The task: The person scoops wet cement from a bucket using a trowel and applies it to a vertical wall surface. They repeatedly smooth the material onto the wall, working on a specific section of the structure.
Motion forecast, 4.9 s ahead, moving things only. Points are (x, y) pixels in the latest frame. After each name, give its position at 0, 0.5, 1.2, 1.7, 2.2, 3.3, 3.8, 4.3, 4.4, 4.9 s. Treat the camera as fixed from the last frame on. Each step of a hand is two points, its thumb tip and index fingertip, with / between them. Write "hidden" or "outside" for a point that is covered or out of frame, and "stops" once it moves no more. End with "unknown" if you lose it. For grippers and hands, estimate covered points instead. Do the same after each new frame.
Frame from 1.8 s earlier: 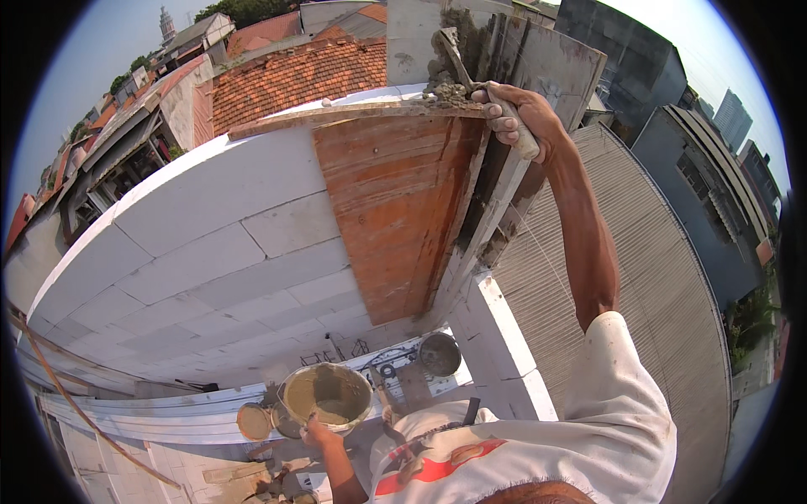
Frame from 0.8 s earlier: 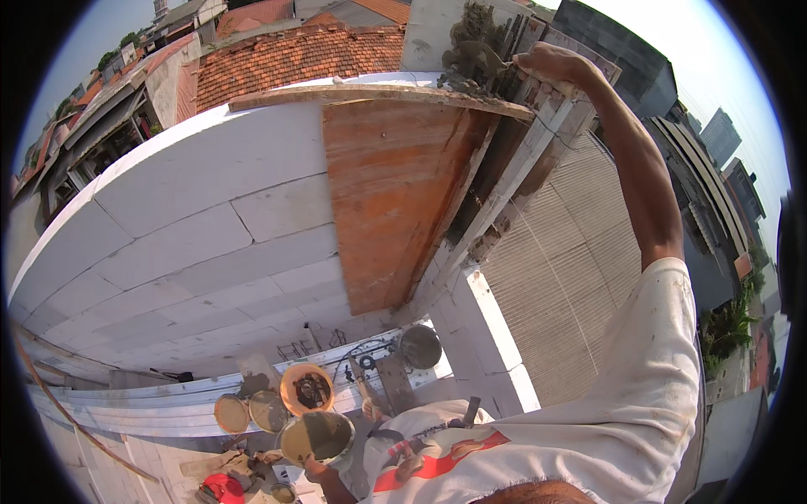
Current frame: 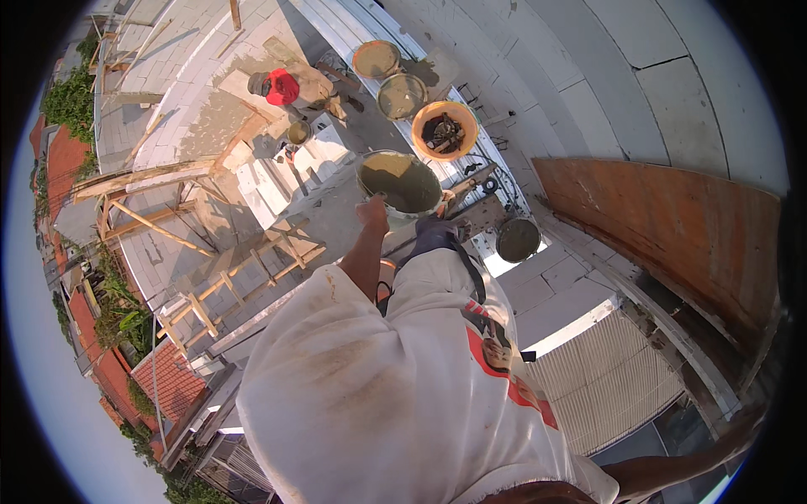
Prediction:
metal trowel with wooden handle: (647, 300) (505, 248) (501, 270) (483, 271) (500, 252) (494, 220) (495, 192) (534, 232) (528, 251) (491, 251)
gray-green cement bucket: (398, 185) (394, 212) (344, 136) hidden hidden hidden hidden hidden hidden hidden
gray-green cement bucket: (517, 239) (517, 239) (517, 239) (517, 239) (517, 239) (514, 227) (509, 219) (500, 221) stops
left hand: (379, 195)/(373, 202) (383, 225)/(380, 230) (348, 162)/(340, 163) (424, 231)/(419, 225) (421, 252)/(428, 239) (428, 245)/(430, 238) (426, 247)/(427, 237) (485, 208)/(483, 194) (492, 206)/(491, 198) (486, 202)/(485, 199)

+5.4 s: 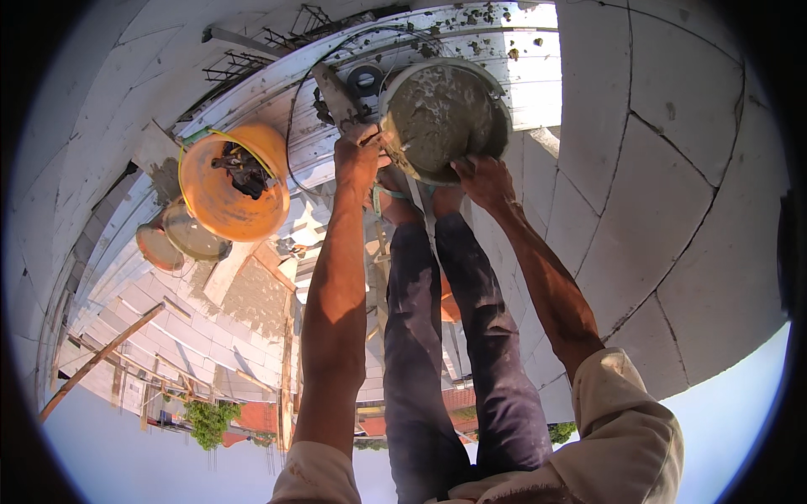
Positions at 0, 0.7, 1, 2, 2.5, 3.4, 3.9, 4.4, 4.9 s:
metal trowel with wooden handle: (462, 147) (453, 147) (466, 152) hidden hidden (547, 284) (515, 65) (532, 72) (575, 498)
gray-green cement bucket: (444, 121) (445, 120) (447, 120) (458, 140) (458, 140) (458, 140) (449, 121) (464, 187) outside
left hand: (389, 132)/(383, 128) (386, 136)/(383, 127) (388, 140)/(384, 125) (337, 336)/(337, 325) (323, 350)/(326, 342) (342, 297)/(330, 277) (411, 149)/(381, 144) (415, 225)/(405, 198) (421, 492)/(431, 496)

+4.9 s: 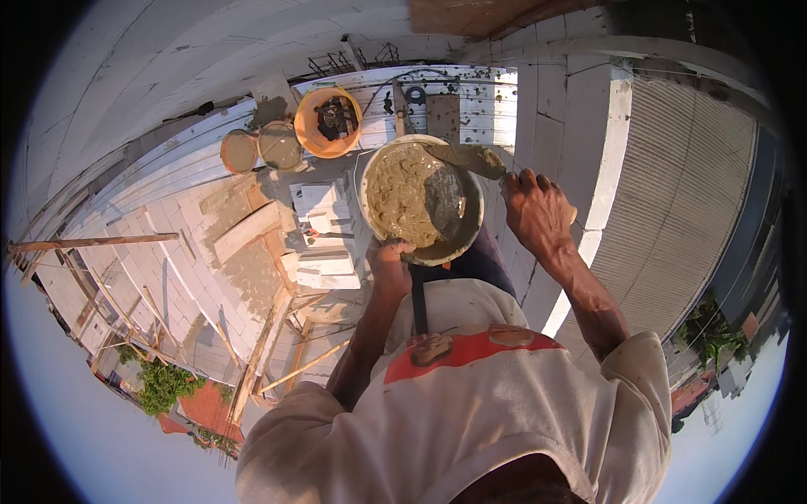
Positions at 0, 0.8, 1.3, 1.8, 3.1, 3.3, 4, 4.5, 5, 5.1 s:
metal trowel with wooden handle: (482, 164) (440, 193) (434, 212) hidden (462, 200) (442, 196) (473, 214) hidden hidden (517, 117)
gray-green cement bucket: (420, 200) (407, 205) (397, 183) (388, 158) (413, 177) (412, 174) (412, 175) (426, 160) (418, 178) (429, 178)
left hand: (405, 251)/(412, 242) (405, 256)/(408, 251) (399, 239)/(394, 226) (381, 209)/(380, 199) (405, 229)/(402, 217) (405, 222)/(397, 203) (397, 229)/(401, 221) (407, 209)/(407, 200) (403, 233)/(407, 222) (407, 230)/(414, 223)
right hand: (503, 199)/(507, 186) (460, 210)/(462, 193) (460, 229)/(458, 206) unknown

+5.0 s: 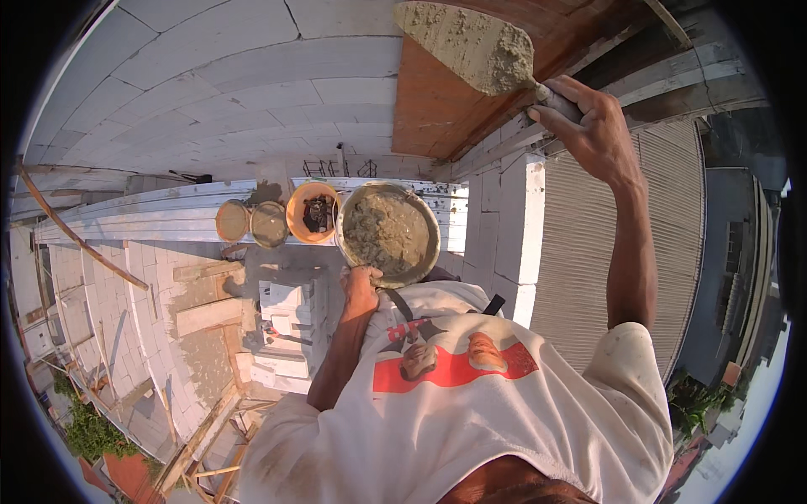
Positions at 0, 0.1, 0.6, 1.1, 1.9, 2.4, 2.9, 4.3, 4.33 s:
metal trowel with wooden handle: (492, 63) (451, 163) (430, 218) (415, 236) (428, 197) hidden (427, 199) (417, 243) (418, 243)
left hand: (371, 285)/(376, 274) (375, 277)/(382, 269) (376, 279)/(386, 269) (377, 271)/(376, 260) (368, 270)/(370, 266) (372, 272)/(374, 266) (379, 271)/(376, 262) stops
right hand: (536, 108)/(540, 94) (492, 187)/(495, 173) (446, 238)/(445, 226) (421, 253)/(417, 238) (471, 211)/(478, 198) unknown

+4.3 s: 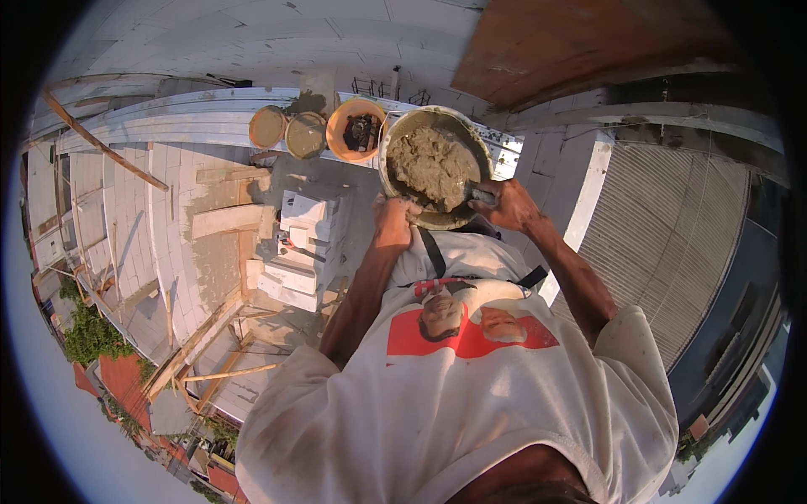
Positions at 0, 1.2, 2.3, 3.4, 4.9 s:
metal trowel with wooden handle: (464, 189) (551, 127) (479, 173) hidden (484, 239)
gray-green cement bucket: (435, 168) (445, 163) (475, 130) (406, 165) (437, 162)
left hand: (409, 207)/(408, 195) (409, 185)/(406, 168) (429, 141)/(430, 110) (376, 183)/(375, 166) (406, 181)/(400, 174)
right hand: (475, 210)/(472, 191) (581, 171)/(589, 165) (484, 193)/(485, 180) unknown

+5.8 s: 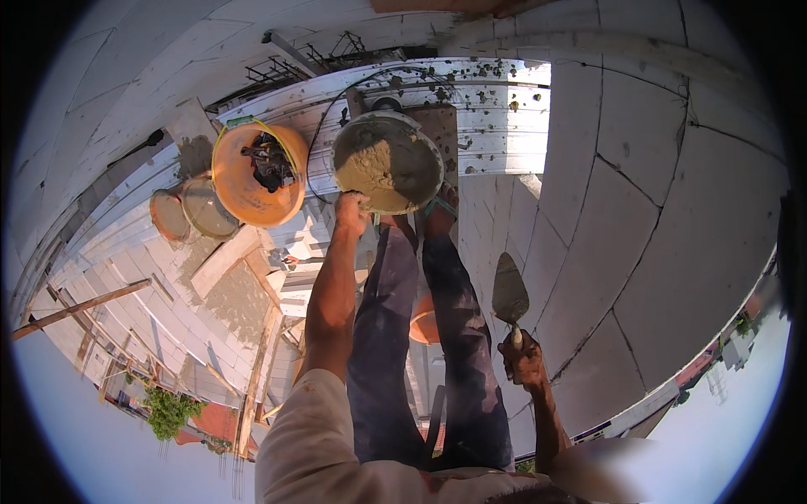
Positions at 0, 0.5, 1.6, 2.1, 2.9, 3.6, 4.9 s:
metal trowel with wooden handle: (512, 300) (499, 300) (725, 316) (684, 195) (662, 42) (597, 39) (616, 26)
left hand: (364, 195)/(363, 188) (365, 236)/(353, 221) (341, 284)/(296, 239) (338, 262)/(307, 211) (340, 267)/(322, 228) (355, 265)/(336, 227) (352, 259)/(335, 224)
right hand: (503, 345)/(509, 347) (500, 359)/(509, 353) (715, 322)/(709, 309) (675, 230)/(664, 225) (648, 48)/(632, 58) (594, 46)/(581, 49) (597, 33)/(586, 40)

